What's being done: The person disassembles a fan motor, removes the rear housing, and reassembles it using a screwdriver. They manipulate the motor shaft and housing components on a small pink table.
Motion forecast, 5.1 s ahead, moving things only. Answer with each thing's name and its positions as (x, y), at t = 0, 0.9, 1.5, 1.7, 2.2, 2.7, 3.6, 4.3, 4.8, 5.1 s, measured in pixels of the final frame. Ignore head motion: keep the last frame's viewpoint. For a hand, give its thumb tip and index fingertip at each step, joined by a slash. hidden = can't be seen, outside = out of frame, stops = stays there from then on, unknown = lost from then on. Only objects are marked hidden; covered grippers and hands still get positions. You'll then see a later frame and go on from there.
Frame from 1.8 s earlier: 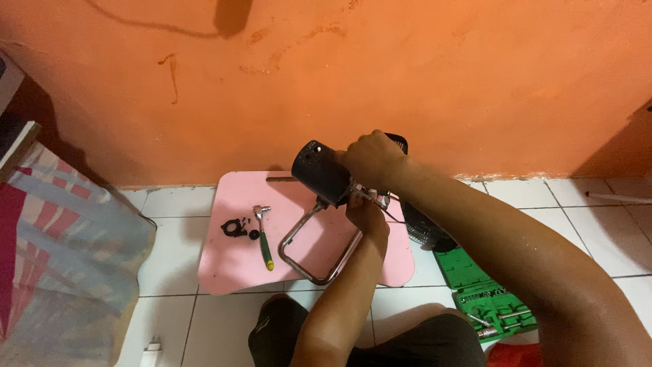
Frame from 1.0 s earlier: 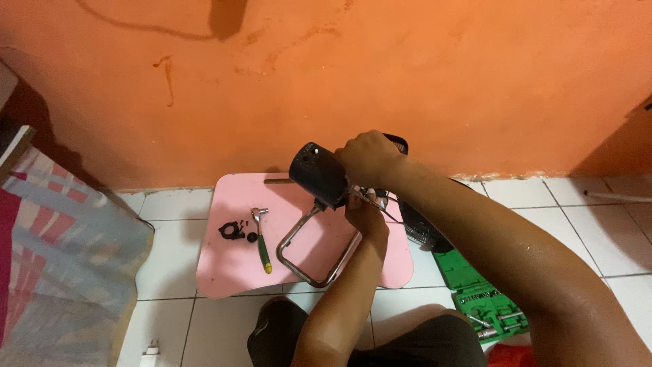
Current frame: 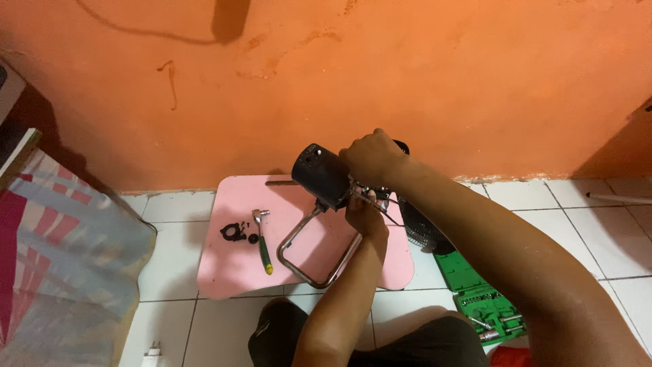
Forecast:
black vented motor cover: (401, 148) (401, 148) (401, 148) (401, 148) (401, 148) (406, 184) (415, 224) (420, 225) (420, 222) (422, 217)
red-handled screwdriver: hidden hidden (451, 191) (407, 204) hidden hidden (351, 245) stops
left hand: (370, 191)/(363, 184) (367, 194)/(356, 186) (365, 193)/(352, 181) (370, 198)/(357, 182) (361, 205)/(358, 191) (360, 202)/(358, 188) (353, 207)/(356, 196) (340, 216)/(299, 167) (335, 197)/(300, 164) (336, 197)/(301, 166)
right hand: (353, 176)/(357, 164) (358, 157)/(367, 146) (473, 189)/(462, 196) (423, 198)/(420, 205) (363, 224)/(358, 217) (362, 218)/(359, 213) (359, 227)/(353, 194) (364, 219)/(362, 204) (360, 218)/(362, 213) (363, 215)/(362, 200)

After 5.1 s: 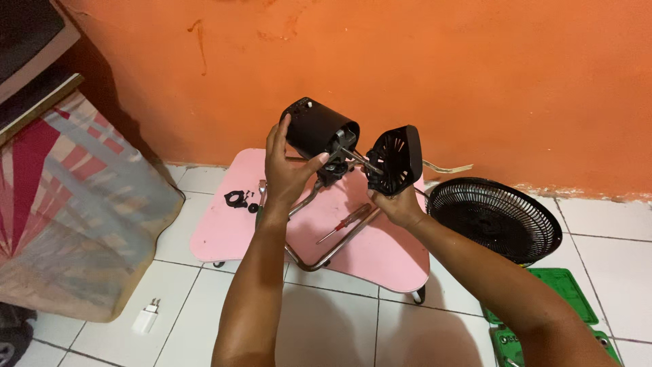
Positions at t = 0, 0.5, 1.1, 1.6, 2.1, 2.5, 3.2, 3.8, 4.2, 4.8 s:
black vented motor cover: (394, 160) (393, 170) (361, 153) (352, 153) (349, 144) (347, 147) (349, 142) (346, 141) (349, 142) (355, 140)
left hand: (326, 157)/(287, 115) (330, 156)/(291, 114) (331, 160)/(290, 114) (323, 155)/(291, 116) (336, 165)/(288, 114) (327, 158)/(305, 115) (328, 151)/(309, 121) (320, 152)/(305, 122) (326, 154)/(311, 122) (336, 161)/(304, 118)
right hand: (370, 193)/(371, 175) (357, 203)/(371, 178) (336, 194)/(380, 144) (326, 187)/(368, 142) (321, 182)/(369, 138) (363, 160)/(369, 137) (362, 154)/(368, 125) (363, 146)/(366, 120) (364, 143)/(359, 128) (357, 161)/(377, 122)

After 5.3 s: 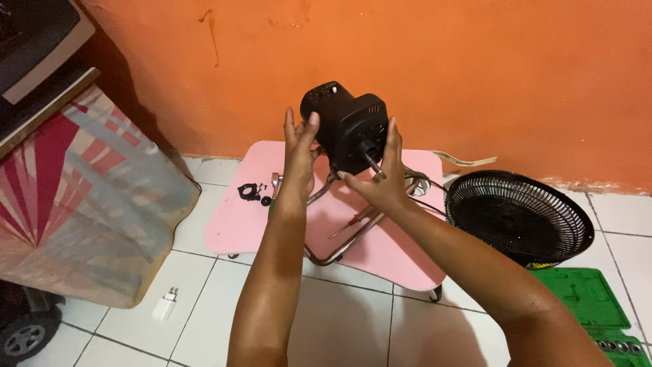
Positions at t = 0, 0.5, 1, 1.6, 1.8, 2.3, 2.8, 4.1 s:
left hand: (314, 118)/(290, 110) (319, 126)/(297, 112) (313, 122)/(302, 116) (311, 124)/(298, 120) (311, 124)/(300, 117) (346, 155)/(289, 107) (354, 158)/(310, 108) (348, 161)/(303, 108)
right hand: (340, 174)/(398, 115) (347, 173)/(398, 110) (350, 175)/(395, 113) (345, 177)/(390, 118) (342, 182)/(387, 121) (342, 178)/(389, 116) (373, 168)/(369, 135) (374, 149)/(372, 134)

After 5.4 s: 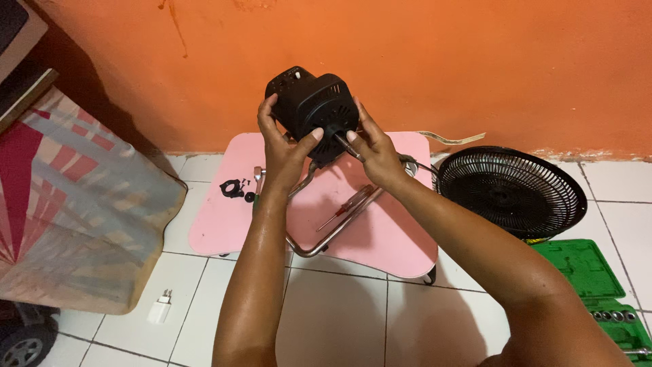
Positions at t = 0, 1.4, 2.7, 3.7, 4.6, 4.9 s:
black fan motor on metal stand: (304, 107) (307, 107) (305, 109) (316, 116) (325, 111) (327, 113)
black vented motor cover: (329, 118) (336, 119) (335, 125) (352, 128) (363, 102) (365, 92)
red-handled screwdriver: (344, 208) (344, 208) (344, 208) (387, 194) (419, 141) (411, 150)
left hand: (319, 133)/(275, 95) (320, 145)/(275, 89) (321, 169)/(317, 152) (343, 168)/(335, 150) (356, 160)/(336, 146) (359, 160)/(335, 152)
right hand: (349, 134)/(356, 101) (335, 157)/(358, 104) (381, 174)/(384, 165) (397, 194)/(396, 178) (427, 154)/(433, 130) (421, 161)/(422, 140)

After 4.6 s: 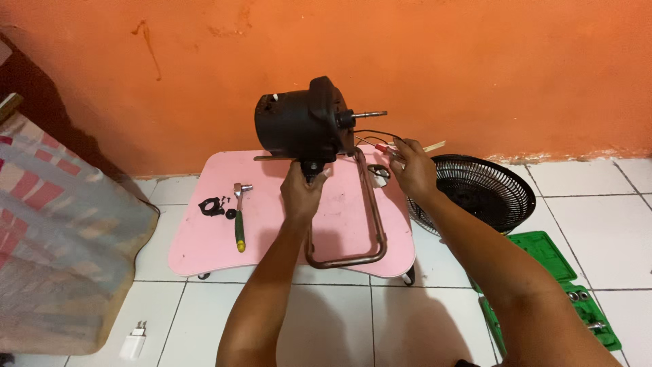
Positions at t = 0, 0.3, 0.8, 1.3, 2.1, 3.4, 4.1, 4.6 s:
black fan motor on metal stand: (295, 125) (297, 127) (304, 139) (323, 134) (315, 136) stops
black vented motor cover: (331, 115) (332, 106) (330, 101) (350, 97) (344, 97) (340, 97) stops
red-handled screwdriver: (385, 150) (378, 158) (371, 162) (281, 188) (253, 196) (250, 199) stops
left hand: (329, 170)/(309, 158) (332, 170)/(307, 164) (332, 178)/(312, 166) (273, 200)/(277, 198) (247, 217)/(241, 201) (247, 209)/(242, 197) (247, 214)/(244, 200) (245, 209)/(242, 199)
right hand: (393, 160)/(396, 138) (389, 167)/(388, 148) (368, 179)/(372, 175) (275, 218)/(282, 217) (295, 138)/(293, 124) (303, 155)/(291, 138) stops

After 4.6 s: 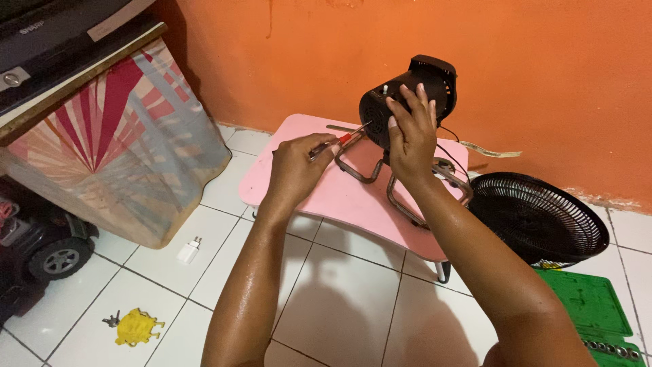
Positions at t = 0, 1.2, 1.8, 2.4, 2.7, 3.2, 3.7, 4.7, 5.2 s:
black fan motor on metal stand: (399, 110) (400, 111) (411, 106) (409, 106) (409, 106) (408, 104) (409, 104) stops
black vented motor cover: (436, 81) (436, 81) (443, 73) (442, 72) (442, 71) (442, 70) stops
red-handled screwdriver: (341, 141) (342, 140) (353, 139) (365, 138) (365, 139) (367, 136) (365, 137) (369, 133) (370, 132)
left hand: (335, 148)/(333, 141) (339, 147)/(335, 138) (348, 145)/(347, 137) (361, 146)/(359, 137) (361, 146)/(360, 136) stops
right hand: (393, 119)/(387, 102) (394, 118)/(387, 102) (421, 111)/(411, 97) stops

